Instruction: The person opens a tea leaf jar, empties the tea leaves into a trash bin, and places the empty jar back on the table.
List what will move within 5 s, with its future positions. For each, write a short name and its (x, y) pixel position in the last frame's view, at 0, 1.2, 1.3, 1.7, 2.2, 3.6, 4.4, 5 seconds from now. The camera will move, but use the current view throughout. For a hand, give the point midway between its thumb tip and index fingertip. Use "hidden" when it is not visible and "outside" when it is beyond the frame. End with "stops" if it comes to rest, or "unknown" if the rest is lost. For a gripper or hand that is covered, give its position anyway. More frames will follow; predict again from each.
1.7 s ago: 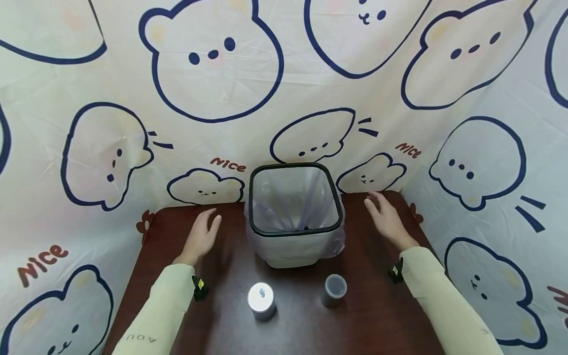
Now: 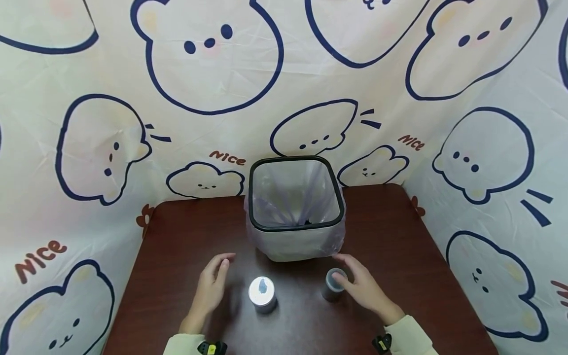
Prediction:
clear jar of tea leaves: (333, 289) (331, 285) (331, 285) (328, 279) (320, 275) (294, 274) (294, 274) (297, 271)
translucent plastic jar lid: (336, 279) (339, 277) (339, 276) (340, 272) (336, 268) (313, 267) (309, 266) (311, 260)
left hand: (225, 257) (231, 261) (232, 261) (239, 261) (256, 265) (288, 273) (293, 277) (296, 277)
right hand: (328, 265) (323, 276) (324, 275) (324, 269) (319, 266) (296, 266) (293, 264) (298, 256)

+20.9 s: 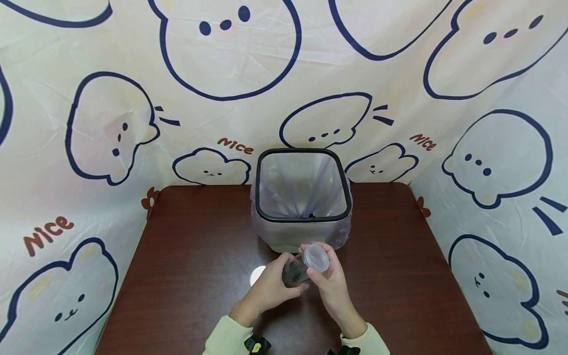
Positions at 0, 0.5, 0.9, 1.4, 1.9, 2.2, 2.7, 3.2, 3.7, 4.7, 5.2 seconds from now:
translucent plastic jar lid: (316, 258) (316, 258) (316, 259) (316, 258) (315, 259) (315, 259) (317, 258) (316, 258) (317, 258) (317, 257) (330, 249)
right hand: (303, 256) (303, 255) (303, 257) (303, 257) (303, 256) (304, 255) (304, 256) (305, 256) (305, 255) (306, 256) (319, 245)

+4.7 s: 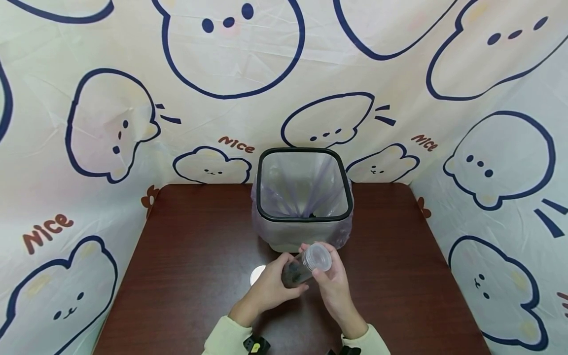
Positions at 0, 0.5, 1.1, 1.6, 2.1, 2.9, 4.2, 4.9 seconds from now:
clear jar of tea leaves: (300, 268) (299, 266) (295, 262) (288, 260) (281, 256) (275, 257) (266, 255) (248, 246)
translucent plastic jar lid: (319, 257) (331, 249) (349, 252) (364, 258) (364, 255) (371, 268) (377, 276) (376, 276)
left hand: (298, 276) (296, 273) (293, 271) (287, 268) (281, 265) (273, 262) (264, 258) (246, 250)
right hand: (308, 256) (321, 245) (339, 249) (353, 255) (358, 255) (365, 267) (370, 273) (377, 241)

